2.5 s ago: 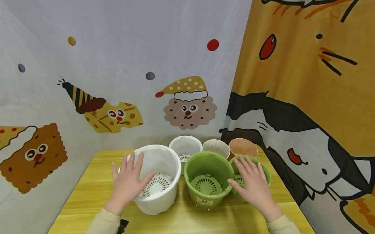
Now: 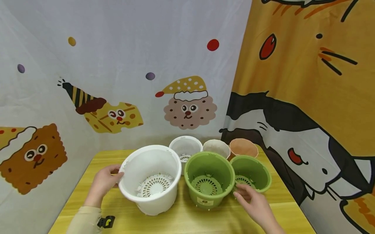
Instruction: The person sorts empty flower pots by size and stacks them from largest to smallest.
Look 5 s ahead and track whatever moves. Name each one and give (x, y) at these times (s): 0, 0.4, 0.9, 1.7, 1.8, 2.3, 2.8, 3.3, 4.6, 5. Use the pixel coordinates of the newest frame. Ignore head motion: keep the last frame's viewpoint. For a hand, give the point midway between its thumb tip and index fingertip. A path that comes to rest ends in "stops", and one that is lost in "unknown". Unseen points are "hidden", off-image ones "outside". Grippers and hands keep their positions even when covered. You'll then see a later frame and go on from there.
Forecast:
large green flower pot: (209, 179) (209, 179) (209, 179) (209, 179) (209, 179) (209, 180) (207, 182) (207, 185) (218, 158) (207, 149)
right hand: (236, 190) (234, 191) (233, 190) (232, 188) (232, 188) (228, 187) (230, 189) (232, 189) (249, 163) (239, 154)

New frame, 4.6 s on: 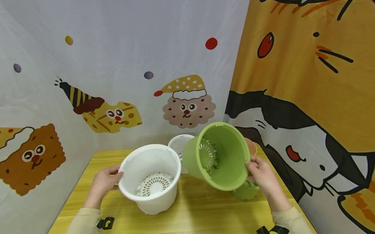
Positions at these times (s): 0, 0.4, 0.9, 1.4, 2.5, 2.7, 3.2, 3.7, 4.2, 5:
large green flower pot: (217, 157) (207, 148) (187, 147) (171, 150) (155, 162) (153, 163) (151, 165) (151, 168) (149, 170) (148, 172)
right hand: (248, 161) (238, 152) (219, 150) (200, 150) (184, 156) (182, 157) (180, 159) (178, 159) (175, 161) (174, 162)

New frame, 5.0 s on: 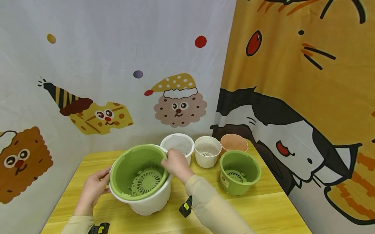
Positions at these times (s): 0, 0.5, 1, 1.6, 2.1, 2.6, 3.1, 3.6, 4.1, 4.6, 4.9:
right hand: (166, 162) (167, 161) (166, 160) (166, 159) (167, 159) (167, 159) (166, 160) (165, 156) (168, 156) (175, 157) (182, 159)

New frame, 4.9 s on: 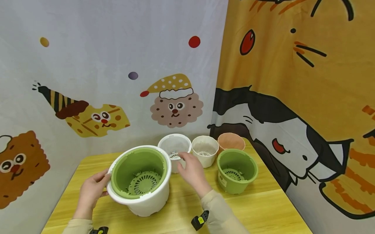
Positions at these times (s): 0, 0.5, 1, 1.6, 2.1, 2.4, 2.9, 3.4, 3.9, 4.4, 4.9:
right hand: (179, 159) (186, 161) (191, 162) (203, 164) (218, 163) (226, 163) (243, 159) (253, 159) (257, 161) (259, 165) (259, 169)

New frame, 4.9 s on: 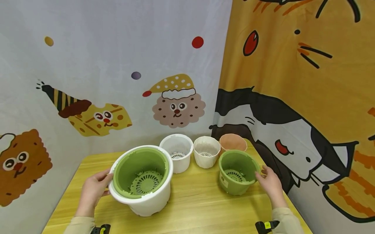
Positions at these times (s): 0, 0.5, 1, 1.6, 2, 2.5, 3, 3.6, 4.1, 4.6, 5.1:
right hand: (262, 170) (257, 174) (257, 175) (258, 176) (259, 177) (262, 176) (263, 177) (265, 179) (267, 181) (265, 182) (260, 181)

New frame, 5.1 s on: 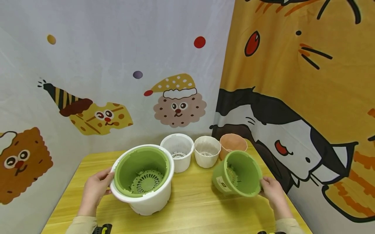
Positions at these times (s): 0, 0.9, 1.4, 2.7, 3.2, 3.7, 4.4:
medium green flower pot: (238, 174) (227, 172) (221, 169) (204, 150) (194, 145) (183, 142) (173, 147)
right hand: (261, 181) (250, 179) (243, 173) (227, 148) (219, 142) (209, 139) (199, 143)

